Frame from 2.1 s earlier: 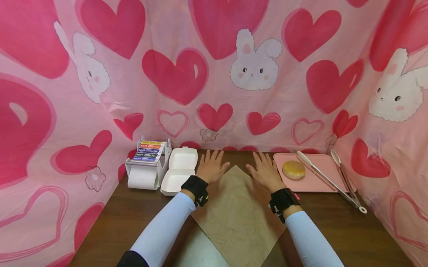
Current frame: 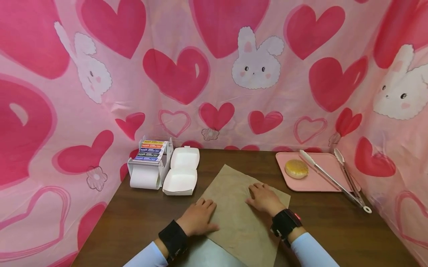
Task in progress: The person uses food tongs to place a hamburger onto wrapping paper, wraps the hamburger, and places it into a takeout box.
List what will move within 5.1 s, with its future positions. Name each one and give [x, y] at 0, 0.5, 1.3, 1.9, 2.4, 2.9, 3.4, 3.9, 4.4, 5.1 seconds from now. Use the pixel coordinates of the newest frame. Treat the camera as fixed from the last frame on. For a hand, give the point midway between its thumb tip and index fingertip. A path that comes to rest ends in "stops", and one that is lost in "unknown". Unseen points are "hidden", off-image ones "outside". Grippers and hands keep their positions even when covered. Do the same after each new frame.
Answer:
left hand: [215, 219] [214, 227] stops
right hand: [246, 196] [236, 189] [231, 185] [238, 182] [278, 177] [326, 188] [321, 193] [320, 193] [319, 194] [316, 199]

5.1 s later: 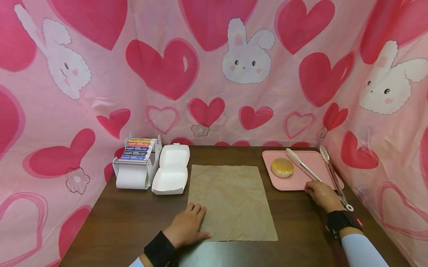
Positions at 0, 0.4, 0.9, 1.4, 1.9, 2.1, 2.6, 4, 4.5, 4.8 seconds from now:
hamburger: [282, 168] [282, 168] [282, 168] [282, 168] [282, 168] [282, 168] [282, 168] [281, 168] [279, 167] [262, 169]
metal food tongs: [324, 177] [324, 177] [324, 177] [324, 177] [324, 178] [324, 177] [326, 172] [314, 185] [312, 184] [297, 186]
right hand: [305, 193] [305, 195] [311, 185] [333, 189] [335, 195] [334, 195] [335, 185] [329, 196] [328, 196] [313, 196]

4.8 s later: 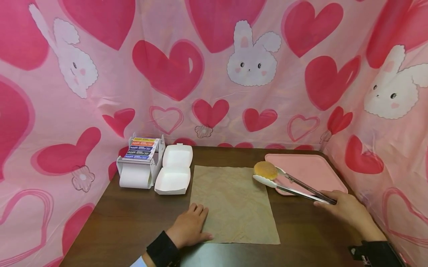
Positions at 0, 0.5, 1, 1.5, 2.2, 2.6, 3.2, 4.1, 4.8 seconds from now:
hamburger: [265, 171] [238, 186] [230, 191] [230, 195] stops
metal food tongs: [300, 190] [273, 197] [266, 200] [269, 192] [315, 180] [327, 184] [328, 185] stops
right hand: [317, 201] [290, 207] [283, 209] [286, 203] [328, 198] [338, 200] [338, 204] [310, 184] [256, 178]

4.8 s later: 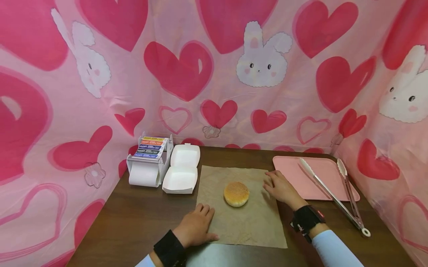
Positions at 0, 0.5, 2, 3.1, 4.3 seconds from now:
left hand: [214, 227] [214, 227] [205, 221] [206, 216] [219, 172]
right hand: [263, 180] [252, 185] [259, 210] [261, 214] [261, 215]

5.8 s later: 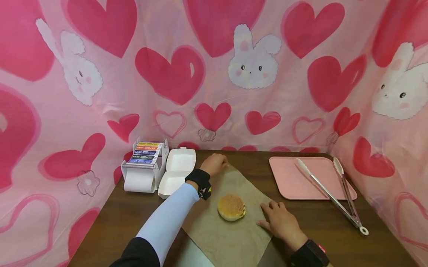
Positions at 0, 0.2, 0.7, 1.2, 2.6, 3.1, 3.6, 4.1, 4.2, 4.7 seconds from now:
brown wrapping paper: [231, 214] [231, 214] [231, 219] [233, 224] stops
left hand: [225, 167] [228, 168] [234, 186] [237, 214] [234, 215] stops
right hand: [258, 216] [257, 216] [257, 216] [257, 216] [257, 216] [257, 216] [257, 216] [257, 215] [258, 214] [243, 242]

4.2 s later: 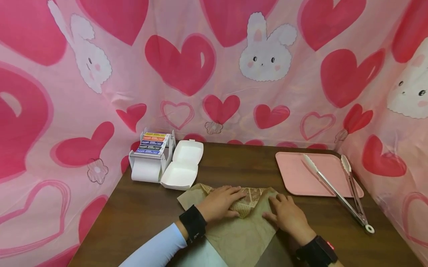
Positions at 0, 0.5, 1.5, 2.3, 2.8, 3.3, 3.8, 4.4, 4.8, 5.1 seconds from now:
brown wrapping paper: [238, 218] [237, 217] [238, 218] [236, 209] [236, 207] stops
left hand: [241, 206] [241, 206] [242, 206] [242, 208] [235, 201] [236, 201] [229, 196] [237, 211] stops
right hand: [265, 209] [250, 236] outside [244, 226] [239, 189] [238, 181] [234, 182] [235, 189] [235, 192] [241, 197]

